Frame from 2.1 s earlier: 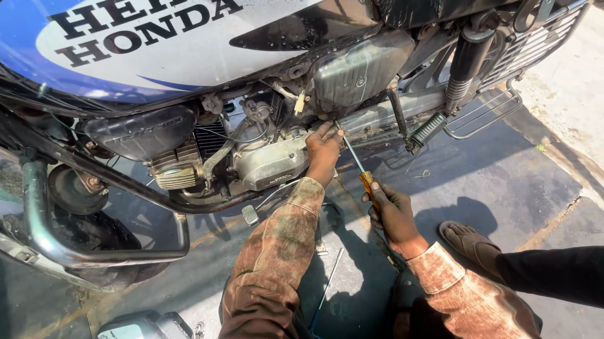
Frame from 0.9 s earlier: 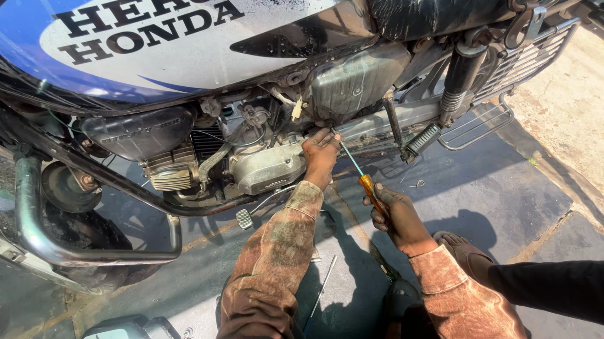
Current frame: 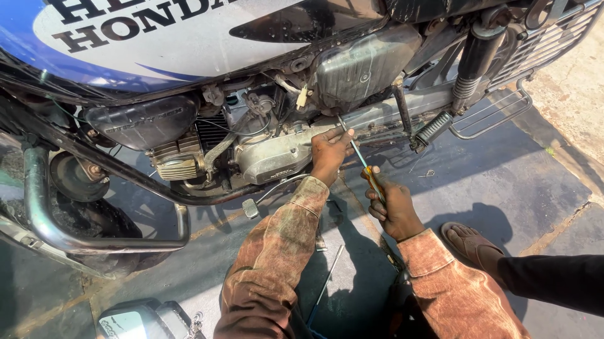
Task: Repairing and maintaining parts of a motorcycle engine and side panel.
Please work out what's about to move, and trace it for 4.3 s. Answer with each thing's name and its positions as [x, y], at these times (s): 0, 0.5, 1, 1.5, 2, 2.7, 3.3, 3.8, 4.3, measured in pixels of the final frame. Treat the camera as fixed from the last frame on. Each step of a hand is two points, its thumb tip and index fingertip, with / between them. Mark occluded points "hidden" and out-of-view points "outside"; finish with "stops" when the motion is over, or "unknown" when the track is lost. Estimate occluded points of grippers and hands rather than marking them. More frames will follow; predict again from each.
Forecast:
orange-handled screwdriver: [368, 172] [369, 162] [367, 161] [368, 163] [366, 162] [367, 166] [370, 165] [387, 166] [382, 118]
left hand: [352, 132]/[348, 130] [357, 135]/[360, 141] [368, 148]/[366, 152] [369, 144]/[365, 152] [365, 147]/[363, 152] [361, 140]/[363, 144] [357, 137]/[361, 139] [366, 124]/[360, 112] [367, 84]/[348, 52]
right hand: [378, 169]/[362, 177] [366, 174]/[377, 158] [370, 178]/[377, 163] [386, 201]/[390, 186] [378, 208]/[391, 188] [389, 210]/[394, 190] [385, 207]/[392, 186] [400, 198]/[398, 186] [394, 151]/[402, 128]

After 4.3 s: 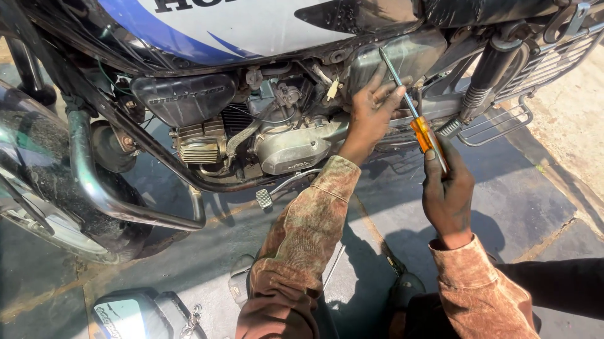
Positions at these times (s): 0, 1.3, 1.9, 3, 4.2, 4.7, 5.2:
orange-handled screwdriver: [418, 122] [453, 105] [440, 106] [425, 102] [426, 110] stops
left hand: [403, 90]/[383, 60] [321, 59]/[306, 65] [319, 55]/[306, 72] [406, 95]/[412, 99] [414, 86]/[428, 90] [414, 86]/[428, 91] [408, 79]/[420, 82]
right hand: [428, 154]/[435, 134] [465, 120]/[464, 102] [449, 116]/[447, 97] [423, 115]/[437, 93] [447, 164]/[459, 123] [569, 192]/[475, 167] unknown

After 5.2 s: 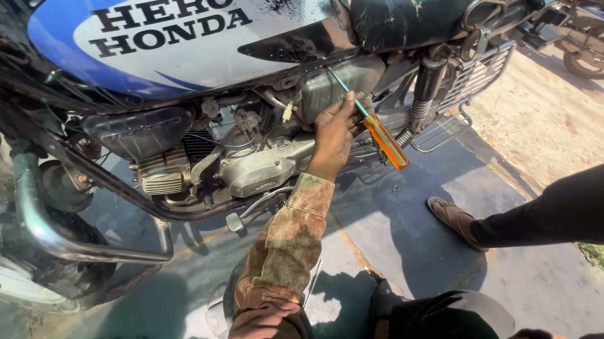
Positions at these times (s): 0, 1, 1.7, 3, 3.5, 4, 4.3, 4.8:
orange-handled screwdriver: [370, 121] [374, 114] [371, 114] [374, 113] [370, 109] [370, 110] [377, 115] [385, 116]
left hand: [348, 94]/[360, 95] [378, 117]/[384, 123] [382, 117]/[385, 124] [384, 118]/[388, 122] [347, 107]/[343, 106] [384, 107]/[386, 123] [374, 106]/[377, 114] [384, 110]/[390, 114]

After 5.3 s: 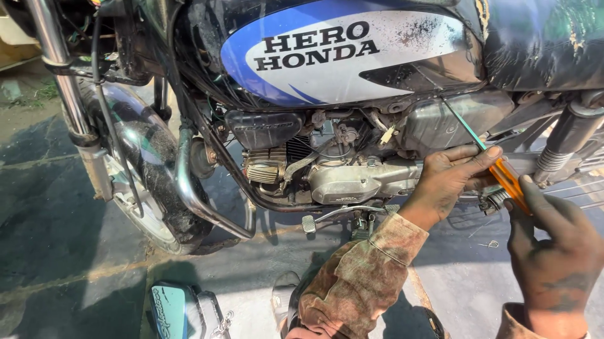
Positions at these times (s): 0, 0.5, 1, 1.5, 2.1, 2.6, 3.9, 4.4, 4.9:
orange-handled screwdriver: [491, 156] [493, 152] [487, 153] [500, 155] [501, 159] [496, 168] hidden hidden [555, 243]
left hand: [492, 152]/[498, 156] [428, 127]/[384, 137] [399, 122]/[374, 128] [355, 101]/[325, 109] [374, 104]/[359, 109] [378, 99]/[372, 118] outside unknown
right hand: [513, 204]/[531, 179] [509, 194]/[524, 177] [501, 188]/[518, 174] [517, 194]/[527, 171] [519, 184]/[528, 172] [504, 202]/[507, 182] unknown

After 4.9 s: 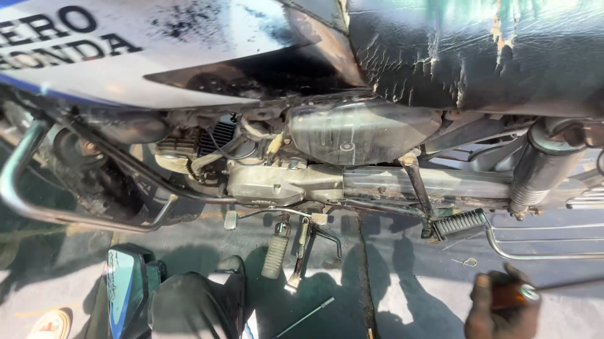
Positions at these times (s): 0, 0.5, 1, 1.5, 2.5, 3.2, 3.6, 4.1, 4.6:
orange-handled screwdriver: [528, 293] [414, 248] [400, 251] [395, 236] [398, 227] stops
long metal T-handle socket wrench: [301, 320] [319, 300] [338, 319] stops
left hand: outside/[382, 336] [379, 274]/[382, 277] [390, 182]/[397, 166] [395, 165]/[404, 160] [397, 192]/[404, 204] [403, 198]/[407, 207] [399, 202]/[405, 208] [406, 241]/[408, 241] [398, 242]/[408, 228]
right hand: [485, 282]/[510, 278] [408, 268]/[408, 245] [392, 278]/[406, 238] [373, 265]/[395, 230] [403, 242]/[396, 219] [386, 245]/[401, 220] [406, 266]/[392, 256] [388, 274]/[417, 243] [416, 283]/[391, 284]

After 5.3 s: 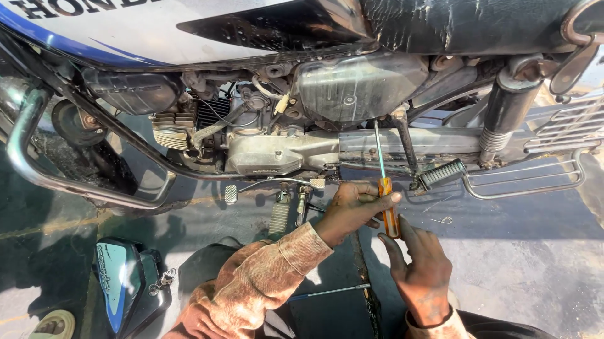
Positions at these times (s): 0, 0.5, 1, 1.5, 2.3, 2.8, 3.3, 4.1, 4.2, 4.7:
left hand: [395, 197]/[390, 204] [396, 198]/[393, 202] [388, 196]/[391, 200] [392, 198]/[388, 201] [389, 196]/[393, 192] [389, 201]/[392, 195] [388, 196]/[386, 193] [388, 191]/[386, 185] stops
right hand: [384, 238]/[397, 218] [388, 239]/[390, 216] [408, 227]/[381, 233] [397, 237]/[388, 232] [401, 227]/[382, 229] [394, 234]/[395, 224] [392, 233]/[389, 229] [396, 235]/[390, 232] [395, 236]/[393, 230] [395, 230]/[393, 220]

